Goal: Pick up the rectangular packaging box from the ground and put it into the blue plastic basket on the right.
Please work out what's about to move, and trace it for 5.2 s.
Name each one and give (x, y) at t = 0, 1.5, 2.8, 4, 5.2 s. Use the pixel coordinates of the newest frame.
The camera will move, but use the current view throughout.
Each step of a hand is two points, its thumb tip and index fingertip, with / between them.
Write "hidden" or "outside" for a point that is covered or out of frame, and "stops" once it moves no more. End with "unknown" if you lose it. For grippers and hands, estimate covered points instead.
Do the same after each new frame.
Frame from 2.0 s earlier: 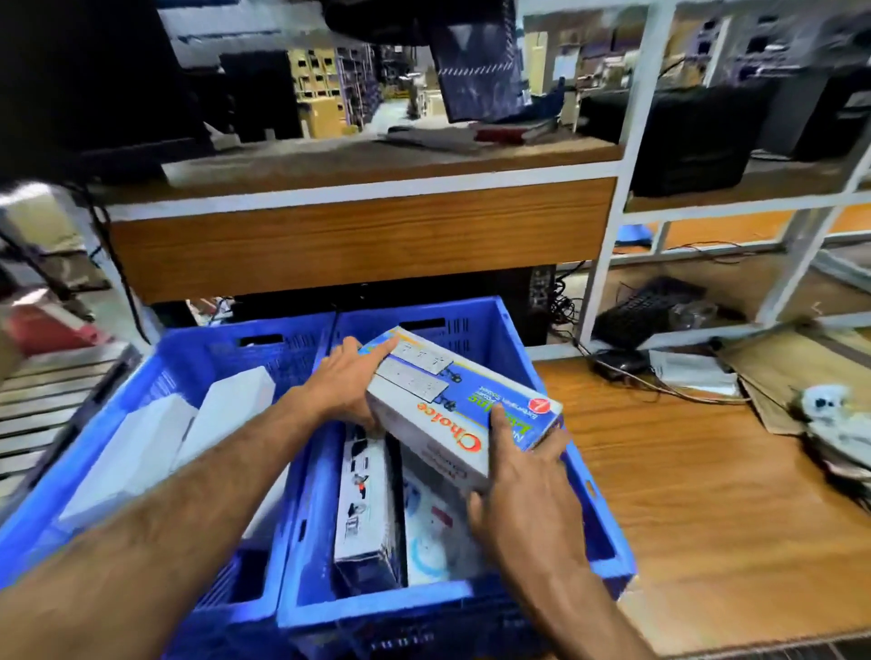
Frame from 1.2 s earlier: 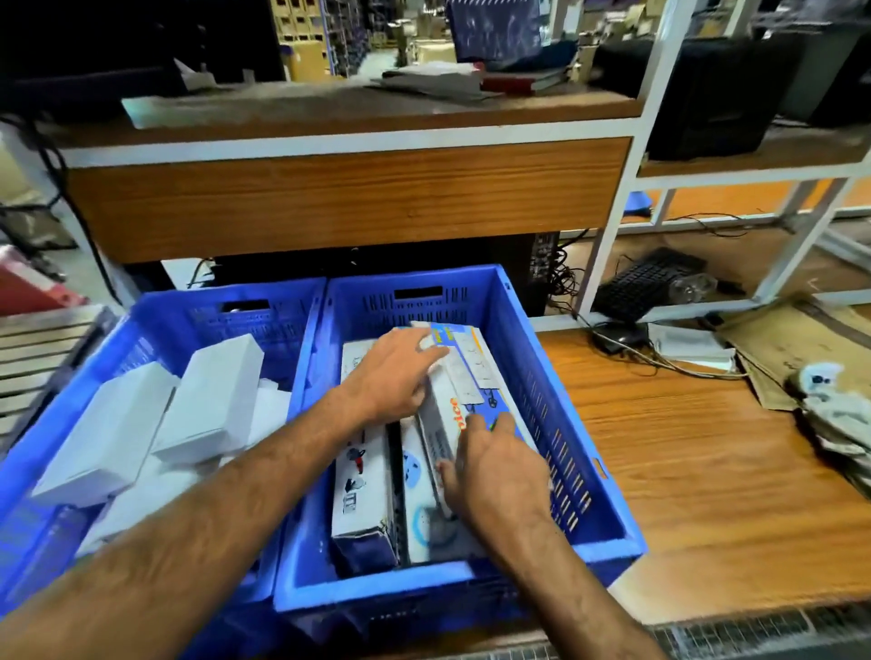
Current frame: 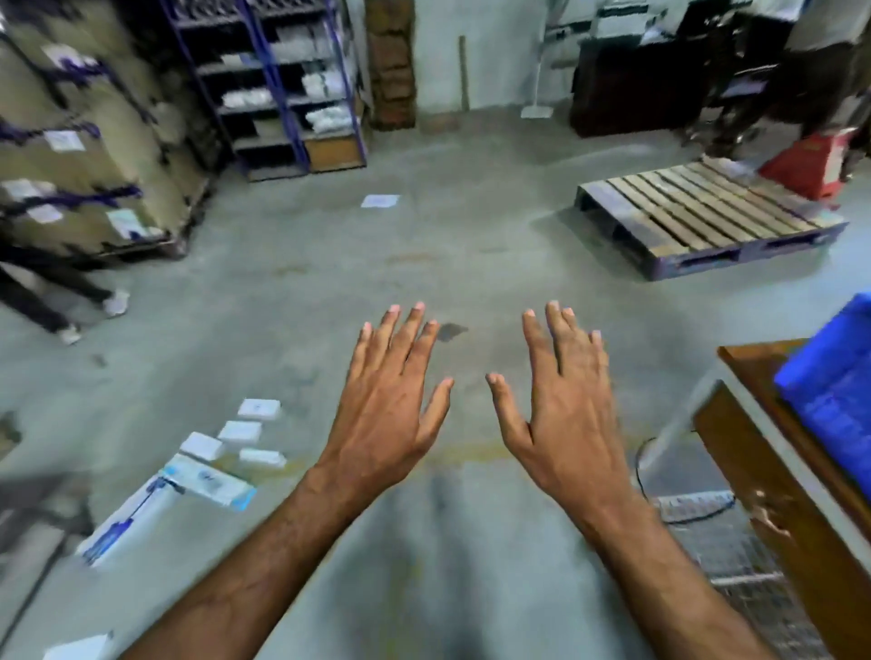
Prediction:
long white and light-blue Viva box: (208, 482) (208, 482) (191, 472) (158, 341) outside
left hand: (446, 380)/(429, 323) (60, 463)/(43, 446) (195, 469)/(191, 478) (99, 375)/(137, 305) outside
right hand: (497, 372)/(535, 316) (81, 448)/(97, 418) (201, 500)/(214, 465) (147, 405)/(167, 337) unknown

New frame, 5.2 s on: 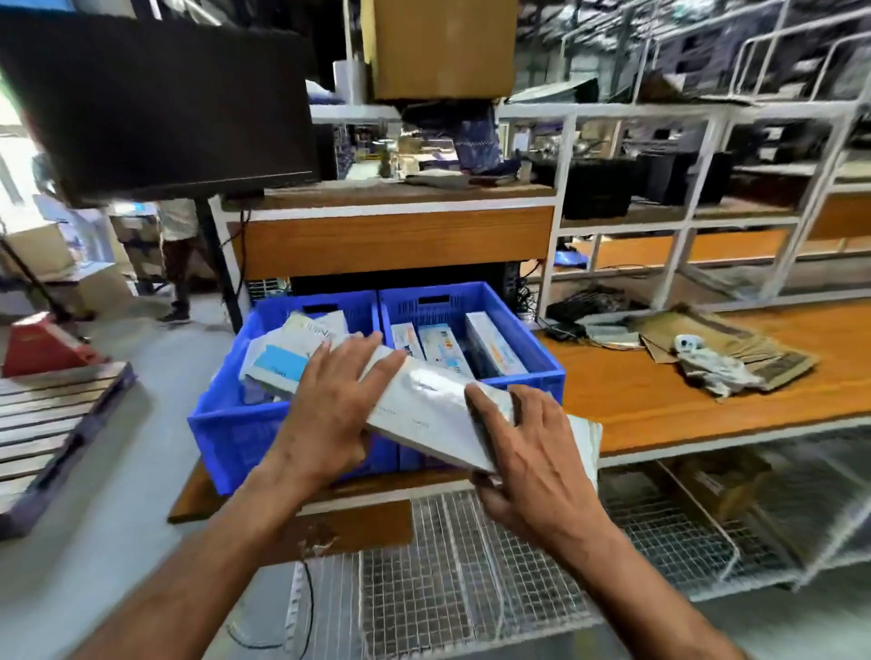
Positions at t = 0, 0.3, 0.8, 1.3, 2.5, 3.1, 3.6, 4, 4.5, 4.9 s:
long white and light-blue Viva box: (422, 404) (458, 306) (455, 305) (451, 330) hidden hidden hidden hidden hidden hidden
left hand: (364, 446)/(393, 357) (423, 335)/(439, 274) (423, 321)/(436, 297) (421, 333)/(432, 314) outside unknown
right hand: (479, 482)/(482, 386) (470, 359)/(496, 296) (442, 329)/(479, 308) (433, 335)/(468, 324) outside/(119, 612) unknown

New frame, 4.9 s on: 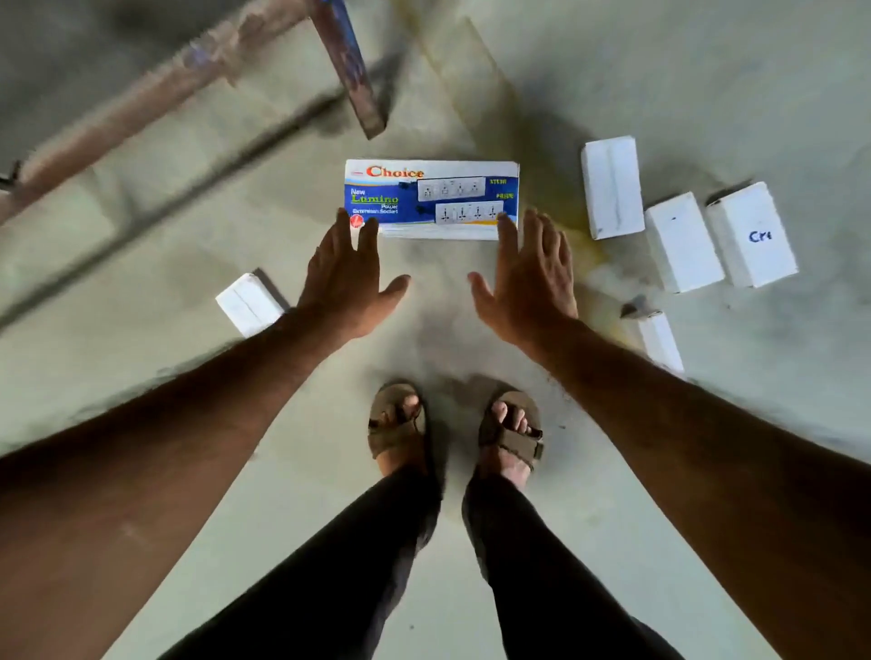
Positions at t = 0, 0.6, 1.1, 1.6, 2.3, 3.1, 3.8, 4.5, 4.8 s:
Choice extension socket box: (431, 199) (440, 209) (551, 99) hidden hidden hidden hidden hidden hidden
left hand: (407, 276)/(365, 214) (393, 205)/(358, 222) (394, 52)/(367, 130) unknown
right hand: (474, 273)/(513, 213) (452, 248)/(505, 198) (675, 182)/(748, 7) unknown

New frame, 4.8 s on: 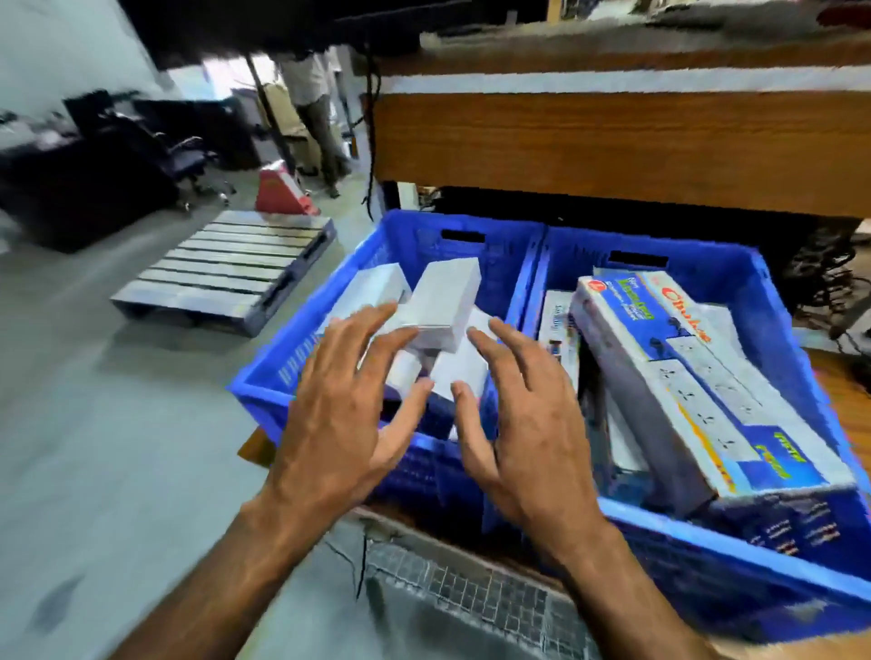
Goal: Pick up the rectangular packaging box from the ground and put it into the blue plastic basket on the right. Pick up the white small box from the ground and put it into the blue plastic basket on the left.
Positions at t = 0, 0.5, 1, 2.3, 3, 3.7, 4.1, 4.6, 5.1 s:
left hand: (421, 381)/(407, 334) outside unknown
right hand: (465, 385)/(480, 333) (76, 653)/(84, 549) unknown

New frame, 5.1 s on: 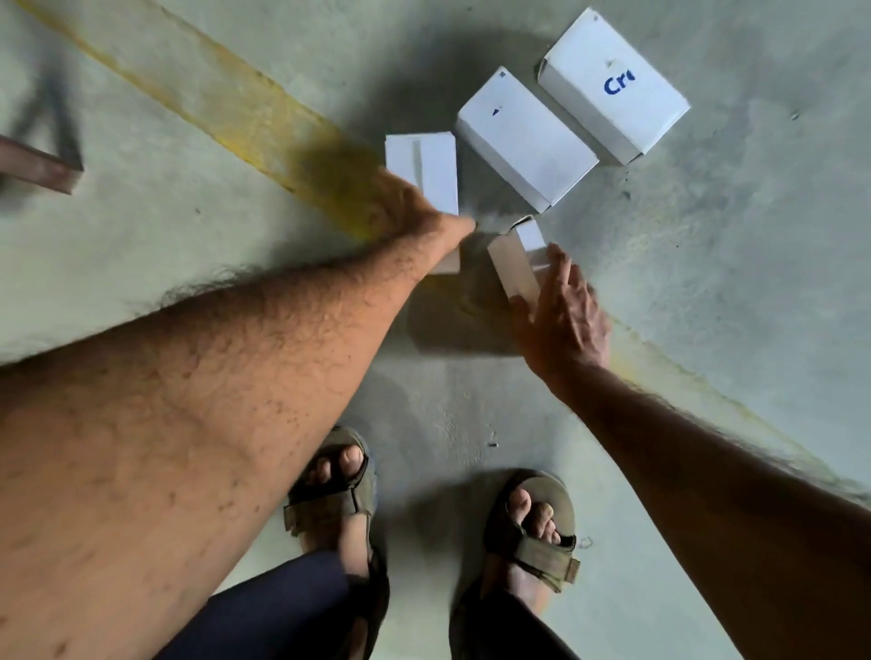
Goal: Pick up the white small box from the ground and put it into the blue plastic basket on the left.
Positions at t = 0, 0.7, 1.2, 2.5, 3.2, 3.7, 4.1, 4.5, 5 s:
small white box: (525, 265) (672, 243) hidden hidden hidden hidden hidden hidden hidden
left hand: (472, 216)/(382, 181) (435, 252)/(434, 254) unknown
right hand: (516, 298)/(557, 245) (609, 309)/(701, 216) unknown

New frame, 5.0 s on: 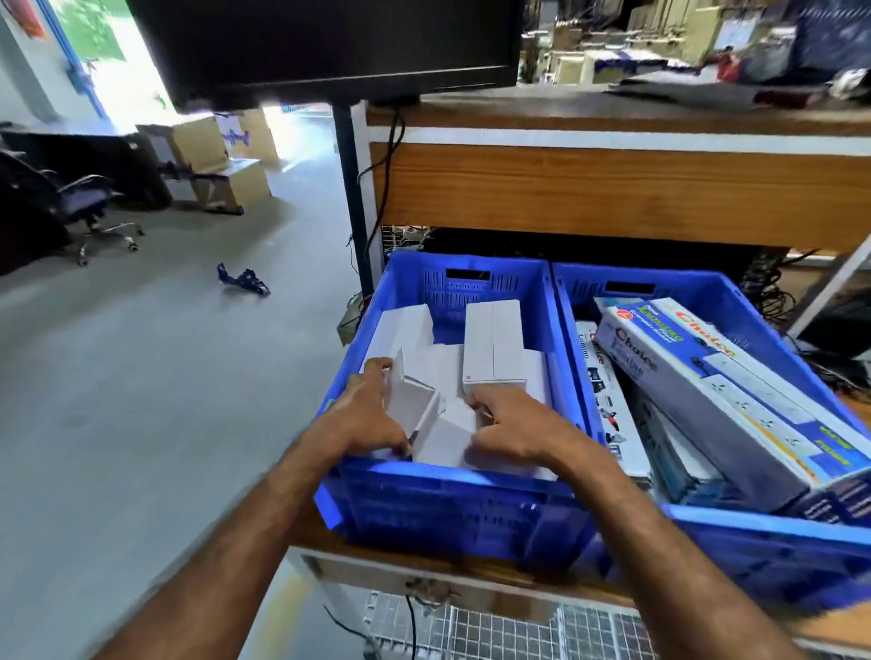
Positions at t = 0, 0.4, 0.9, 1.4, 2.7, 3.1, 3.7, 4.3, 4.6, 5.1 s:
left hand: (412, 453)/(389, 366) (424, 379)/(412, 325) (256, 438)/(217, 385) outside unknown
right hand: (477, 438)/(472, 426) (454, 379)/(464, 330) (303, 423)/(306, 365) outside unknown

